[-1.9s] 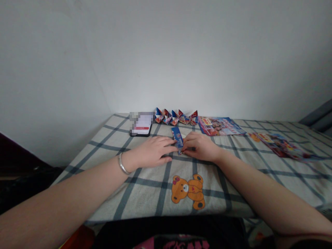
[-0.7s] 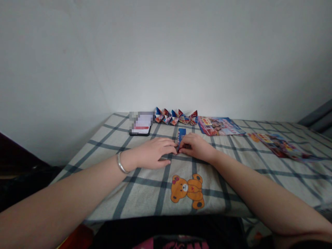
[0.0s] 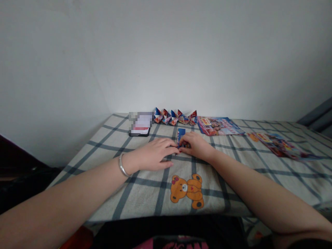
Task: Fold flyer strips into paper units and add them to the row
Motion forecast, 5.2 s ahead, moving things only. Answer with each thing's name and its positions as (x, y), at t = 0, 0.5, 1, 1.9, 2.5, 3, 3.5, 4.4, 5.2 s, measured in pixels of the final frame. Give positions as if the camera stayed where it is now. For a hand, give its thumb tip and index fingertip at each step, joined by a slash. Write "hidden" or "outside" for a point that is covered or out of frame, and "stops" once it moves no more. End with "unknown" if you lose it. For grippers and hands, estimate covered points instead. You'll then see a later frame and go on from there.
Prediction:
colorful folded flyer paper: (181, 140) (181, 140) (181, 141) (181, 141) (177, 140) (172, 139) (176, 139) (176, 138) (173, 144)
left hand: (172, 164)/(178, 155) (171, 160)/(176, 157) (172, 159)/(178, 156) (172, 159)/(176, 156) (174, 156)/(173, 148) (169, 146)/(169, 139) (169, 146)/(173, 138) (166, 142)/(172, 136) (171, 151)/(173, 151)
right hand: (179, 151)/(180, 146) (179, 150)/(181, 146) (180, 151)/(177, 140) (185, 147)/(181, 134) (181, 148)/(178, 134) (181, 148)/(177, 137) (184, 138)/(185, 125) (188, 137)/(185, 138) (177, 153)/(179, 154)

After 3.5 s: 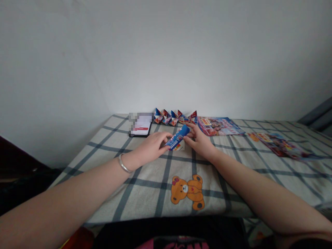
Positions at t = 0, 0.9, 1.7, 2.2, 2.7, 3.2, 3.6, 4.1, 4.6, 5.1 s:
left hand: (169, 146)/(173, 139) (167, 143)/(172, 136) (171, 152)/(173, 151) (170, 159)/(175, 159) (167, 158)/(174, 162) (167, 159)/(175, 158) (169, 163)/(179, 157) (170, 158)/(173, 160) (172, 163)/(174, 160) (173, 164)/(175, 161)
right hand: (184, 138)/(185, 125) (188, 138)/(185, 138) (178, 154)/(179, 154) (180, 155)/(177, 158) (180, 154)/(181, 155) (178, 153)/(180, 153) (178, 151)/(180, 151) (179, 151)/(179, 150) (179, 154)/(174, 143) (181, 151)/(175, 139)

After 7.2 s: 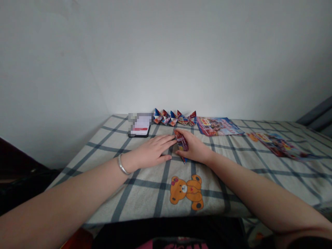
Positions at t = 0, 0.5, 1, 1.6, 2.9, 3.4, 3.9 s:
colorful folded flyer paper: (182, 145) (184, 143) (182, 143) (180, 141) (174, 143) (174, 147) (175, 147)
left hand: (171, 157)/(176, 142) (171, 157)/(176, 144) (171, 154)/(175, 143) (171, 153)/(174, 136) (172, 149)/(175, 136) (172, 146)/(175, 138) (174, 148)/(175, 138)
right hand: (178, 151)/(175, 130) (184, 146)/(179, 123) (186, 144)/(181, 122) (186, 139)/(180, 125) (182, 141)/(178, 126) (184, 139)/(179, 120) (181, 142)/(176, 128)

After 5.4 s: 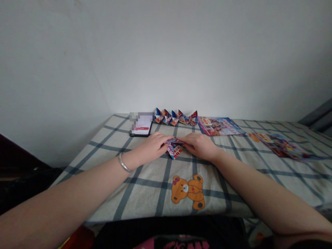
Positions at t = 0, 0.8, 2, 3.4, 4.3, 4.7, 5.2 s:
left hand: (168, 145)/(174, 139) (164, 143)/(169, 140) (167, 148)/(176, 146) (171, 145)/(176, 140) (171, 146)/(175, 140) (171, 146)/(175, 139) (166, 146)/(168, 145)
right hand: (184, 144)/(176, 140) (185, 144)/(178, 140) (185, 145)/(179, 145) (184, 149)/(175, 153) (184, 146)/(183, 146) (183, 145)/(185, 146) (186, 145)/(189, 148)

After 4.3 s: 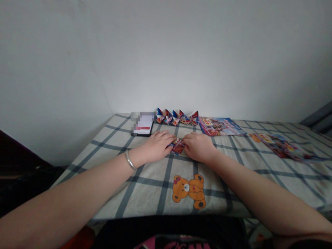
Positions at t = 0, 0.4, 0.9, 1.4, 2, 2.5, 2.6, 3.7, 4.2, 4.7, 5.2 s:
colorful folded flyer paper: (177, 146) (177, 147) (176, 145) (176, 145) (175, 146) (176, 146) (176, 146) (178, 151) (179, 151) (180, 153) (179, 154)
left hand: (172, 145)/(176, 139) (172, 146)/(176, 139) (167, 146)/(169, 144) unknown
right hand: (185, 145)/(184, 145) (184, 144)/(186, 146) (187, 145)/(189, 148) (187, 146)/(187, 145) (182, 150)/(177, 146) (182, 151)/(175, 149) (183, 150)/(177, 150) (180, 145)/(182, 146) (180, 144)/(182, 144) (181, 144)/(182, 145) (180, 152)/(181, 152)

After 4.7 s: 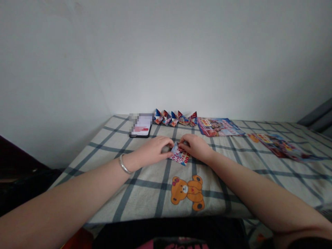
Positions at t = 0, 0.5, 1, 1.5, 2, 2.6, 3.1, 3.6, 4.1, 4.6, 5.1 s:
left hand: (172, 154)/(172, 148) (173, 153)/(170, 152) (172, 152)/(168, 154) (173, 153)/(167, 155) (172, 152)/(167, 154) (172, 150)/(172, 143) (171, 149)/(177, 143) (173, 149)/(175, 144) (174, 152)/(176, 144) (174, 153)/(176, 147) (174, 153)/(175, 147)
right hand: (180, 145)/(181, 146) (179, 153)/(180, 154) (179, 152)/(181, 152) (181, 154)/(182, 154) (186, 152)/(188, 153) (180, 146)/(182, 148) (179, 146)/(181, 147) (178, 145)/(181, 146) (179, 145)/(181, 146) (180, 146)/(180, 146) (184, 150)/(179, 154)

